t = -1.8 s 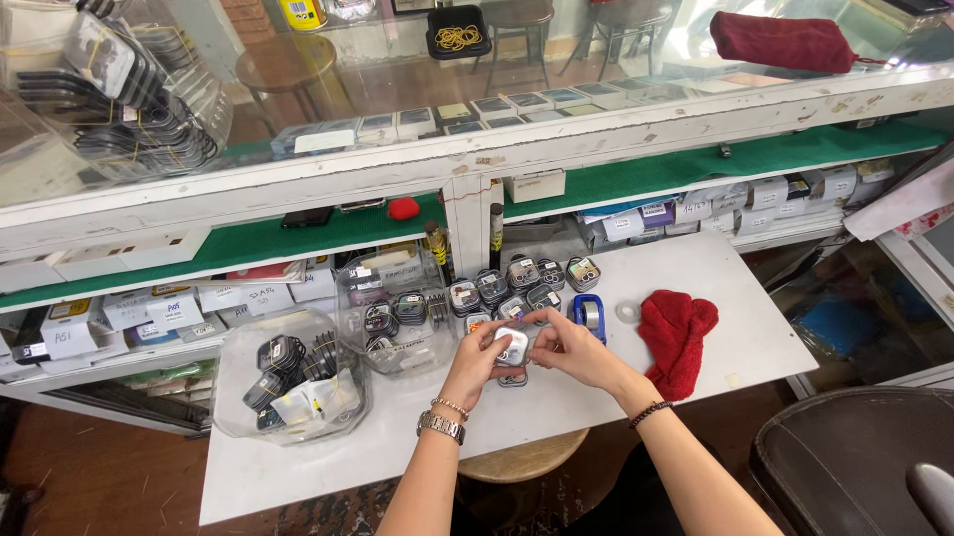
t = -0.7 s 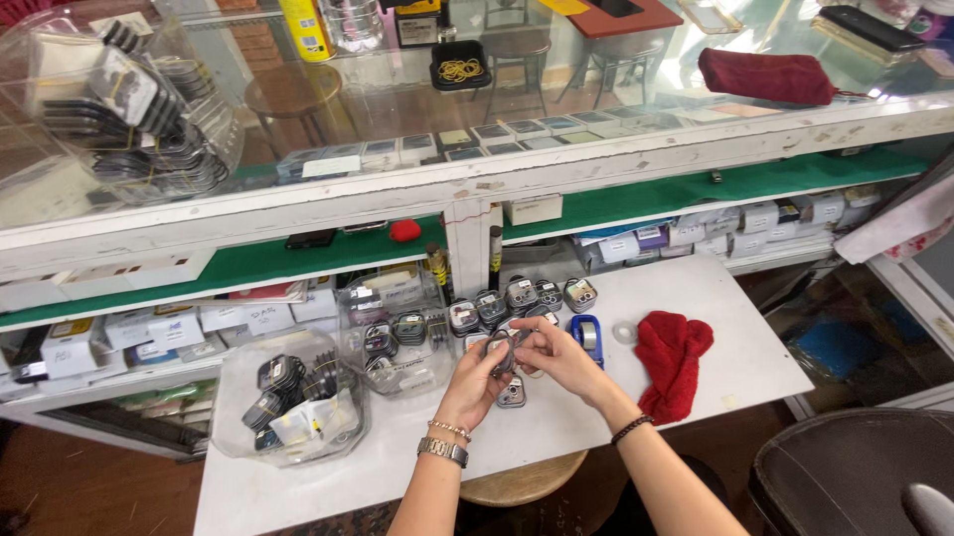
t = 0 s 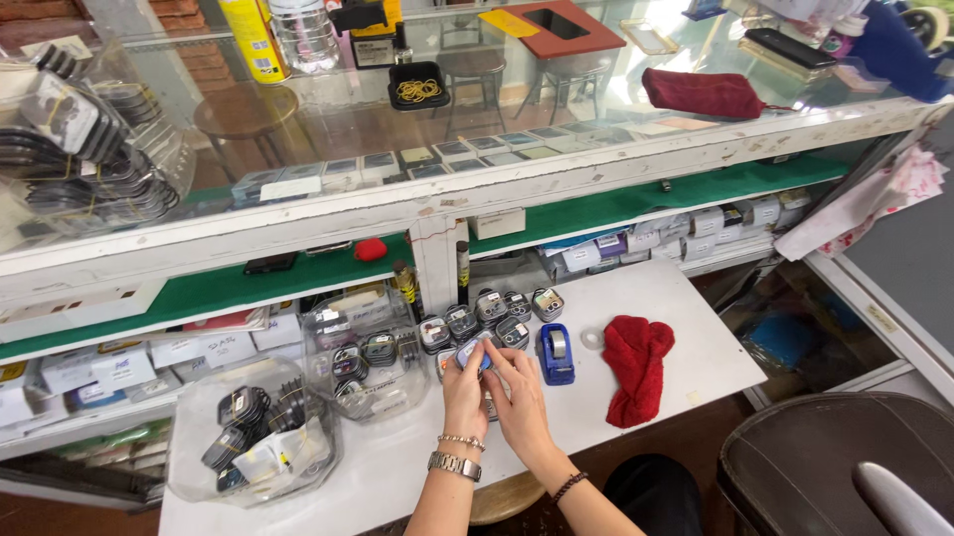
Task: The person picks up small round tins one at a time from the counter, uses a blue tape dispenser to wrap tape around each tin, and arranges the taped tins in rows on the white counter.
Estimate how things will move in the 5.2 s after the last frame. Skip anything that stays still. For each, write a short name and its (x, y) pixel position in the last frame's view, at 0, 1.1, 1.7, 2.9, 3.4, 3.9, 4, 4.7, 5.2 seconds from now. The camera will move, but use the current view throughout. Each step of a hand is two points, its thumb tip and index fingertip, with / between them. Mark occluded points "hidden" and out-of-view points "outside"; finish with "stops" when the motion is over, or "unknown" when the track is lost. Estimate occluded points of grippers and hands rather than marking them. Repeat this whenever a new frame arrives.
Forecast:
small rounded tin with label: (474, 354) (441, 378) (400, 467) outside outside outside outside outside outside
left hand: (476, 346)/(476, 346) (460, 371)/(452, 363) (438, 474)/(435, 453) outside/(362, 509) (259, 534)/(280, 508) outside/(242, 505) outside/(230, 506) (139, 509)/(163, 493) (145, 514)/(165, 501)
right hand: (487, 376)/(487, 340) (519, 367)/(511, 371) (445, 445)/(461, 448) (419, 526)/(422, 522) outside/(270, 510) outside/(205, 506) outside/(194, 506) outside (186, 530)/outside

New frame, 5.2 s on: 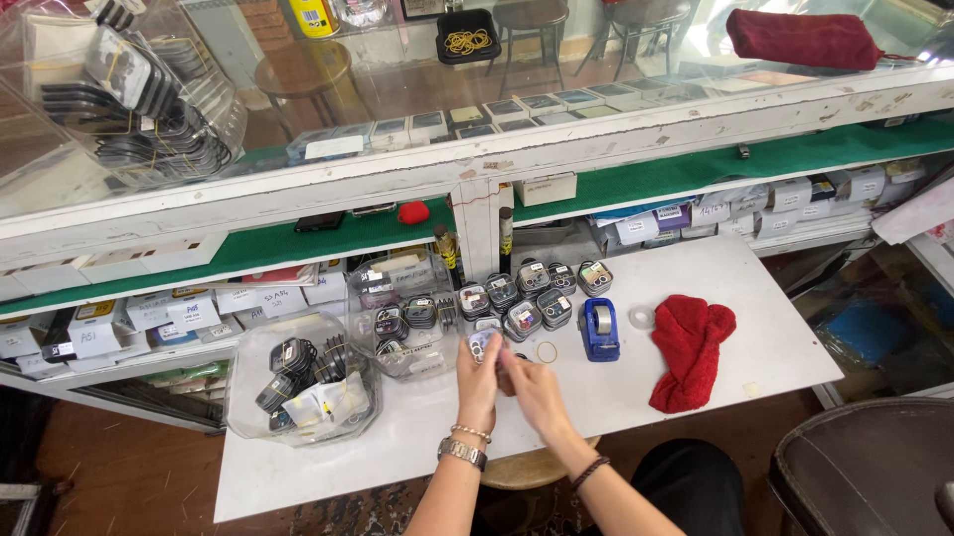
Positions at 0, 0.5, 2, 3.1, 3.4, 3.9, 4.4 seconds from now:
small rounded tin with label: (484, 345) (537, 373) (454, 416) stops
small rounded tin with label: hidden (498, 383) (509, 389) (429, 388) (428, 386) (421, 388) (394, 379)
left hand: (499, 336)/(495, 335) (507, 375)/(480, 362) (515, 401)/(503, 383) (418, 398)/(424, 376) (417, 397)/(421, 376) (410, 401)/(410, 382) (390, 382)/(392, 370)
right hand: (507, 356)/(499, 380) (548, 365)/(547, 351) (521, 402)/(524, 410) (430, 415)/(437, 412) (426, 405)/(435, 405) (418, 403)/(429, 401) (385, 424)/(381, 391)

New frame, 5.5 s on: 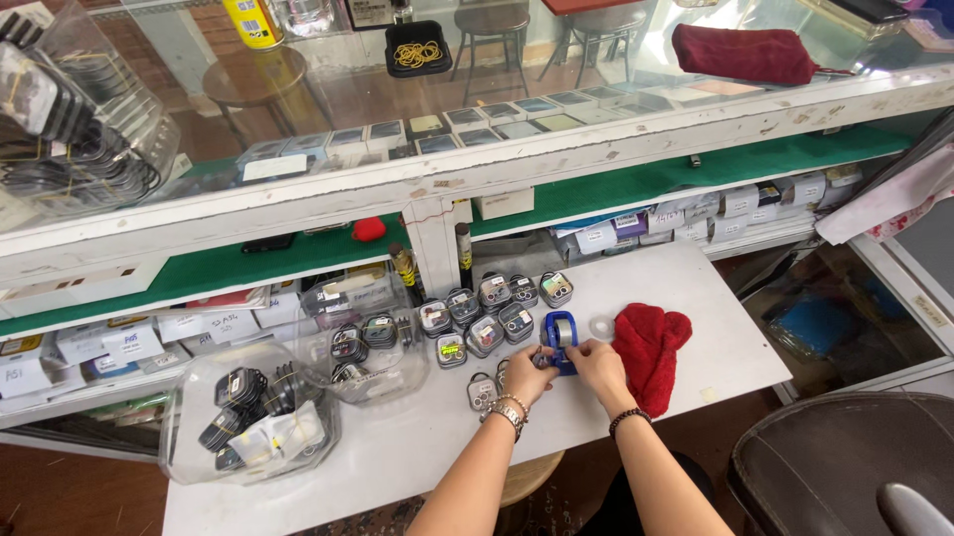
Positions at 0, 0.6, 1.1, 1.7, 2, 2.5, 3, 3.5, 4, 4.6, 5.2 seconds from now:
small rounded tin with label: (543, 359) (535, 383) (514, 378) (519, 362) (528, 356) (504, 361) (470, 378) (462, 384) (457, 387) (424, 380) (417, 381)
left hand: (562, 367)/(558, 349) (555, 384)/(545, 376) (533, 384)/(520, 363) (532, 356)/(523, 340) (542, 350)/(534, 340) (504, 368)/(499, 353) (472, 371)/(479, 362) (467, 378)/(474, 373) (471, 384)/(472, 378) (436, 367)/(439, 367) (422, 372)/(425, 370)
right hand: (563, 343)/(574, 350) (559, 391)/(563, 392) (543, 383)/(548, 391) (550, 359)/(547, 362) (549, 362)/(544, 374) (545, 371)/(542, 374) (489, 382)/(482, 352) (475, 393)/(459, 353) (475, 397)/(458, 354) (442, 405)/(436, 374) (439, 388)/(424, 389)

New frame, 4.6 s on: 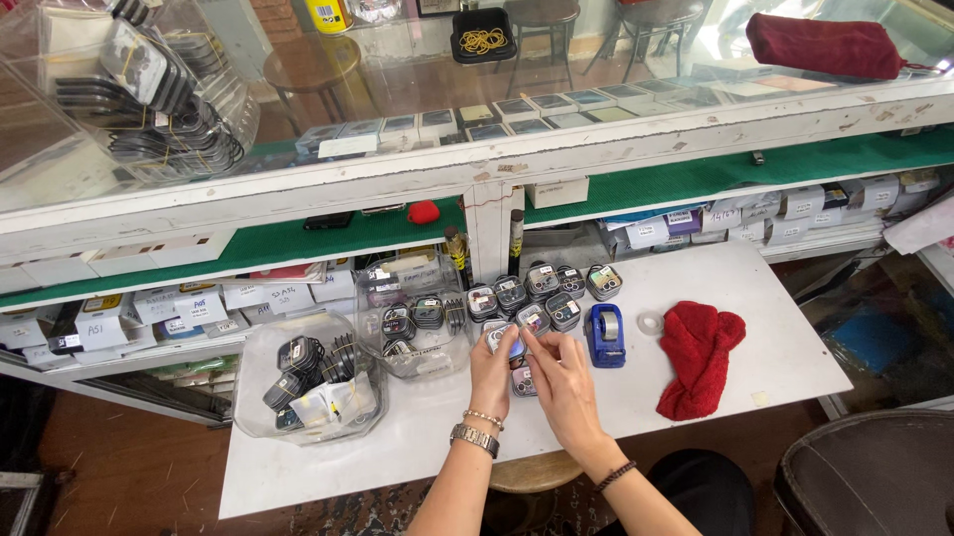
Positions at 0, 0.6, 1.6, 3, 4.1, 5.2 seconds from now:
small rounded tin with label: (504, 341) (491, 345) (530, 371) (521, 388) stops
small rounded tin with label: (523, 380) hidden (505, 379) (562, 375) (563, 371) (540, 373)
left hand: (513, 330)/(515, 331) (502, 333)/(503, 332) (521, 383)/(485, 371) (576, 381)/(569, 371) (579, 377)/(573, 369) (540, 352)/(553, 358)
right hand: (530, 360)/(525, 330) (516, 350)/(501, 351) (540, 374)/(553, 358) (584, 376)/(581, 387) (584, 383)/(587, 385) (572, 380)/(572, 382)

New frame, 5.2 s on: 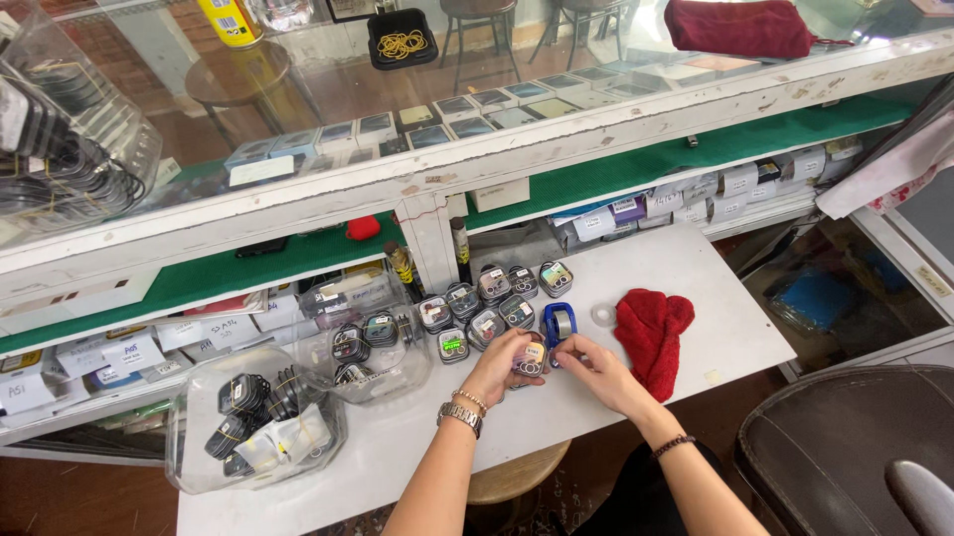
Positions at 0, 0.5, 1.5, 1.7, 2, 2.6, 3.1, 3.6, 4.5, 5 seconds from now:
small rounded tin with label: (528, 356) (522, 350) (499, 334) (496, 337) (495, 339) (518, 354) (543, 356) (544, 360) (505, 351) (491, 357)
left hand: (526, 336)/(539, 340) (517, 330)/(534, 332) (510, 327)/(505, 322) (507, 329)/(500, 322) (503, 331)/(500, 323) (535, 345)/(522, 337) (566, 367)/(545, 341) (567, 369)/(548, 347) (507, 349)/(503, 334) (497, 355)/(500, 340)
right hand: (560, 358)/(559, 360) (541, 355)/(549, 356) (522, 363)/(521, 323) (517, 360)/(517, 322) (518, 357)/(510, 336) (584, 340)/(586, 341) (567, 342)/(577, 350) (576, 374)/(578, 379) (549, 360)/(547, 350) (514, 359)/(501, 318)

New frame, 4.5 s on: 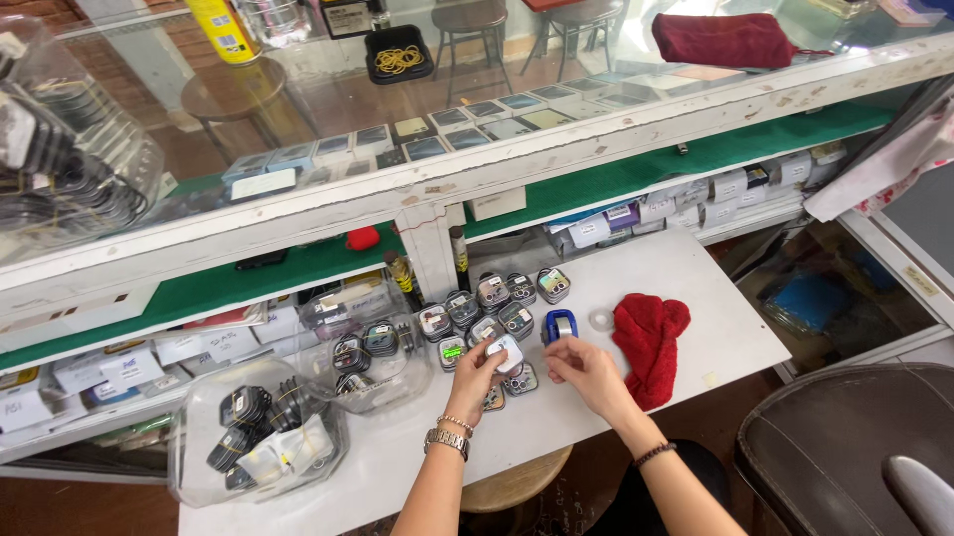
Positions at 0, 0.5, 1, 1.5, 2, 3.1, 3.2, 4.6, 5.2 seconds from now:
small rounded tin with label: (504, 354) (472, 371) (474, 372) (471, 374) (473, 377) (450, 379) (450, 383) (529, 382) (529, 382)
small rounded tin with label: (492, 396) (492, 396) (492, 396) (492, 396) (492, 396) (492, 396) (492, 396) (537, 358) (554, 369)
left hand: (505, 352)/(501, 338) (497, 358)/(499, 343) (496, 358)/(498, 345) (496, 352)/(495, 343) (488, 348)/(493, 340) (468, 355)/(467, 353) (474, 358)/(468, 355) (551, 369)/(544, 344) (559, 381)/(551, 369)
right hand: (546, 361)/(544, 352) (513, 360)/(499, 321) (508, 360)/(502, 322) (510, 348)/(501, 323) (507, 352)/(498, 320) (470, 382)/(459, 387) (479, 386)/(473, 394) (565, 347)/(569, 356) (570, 373)/(572, 385)

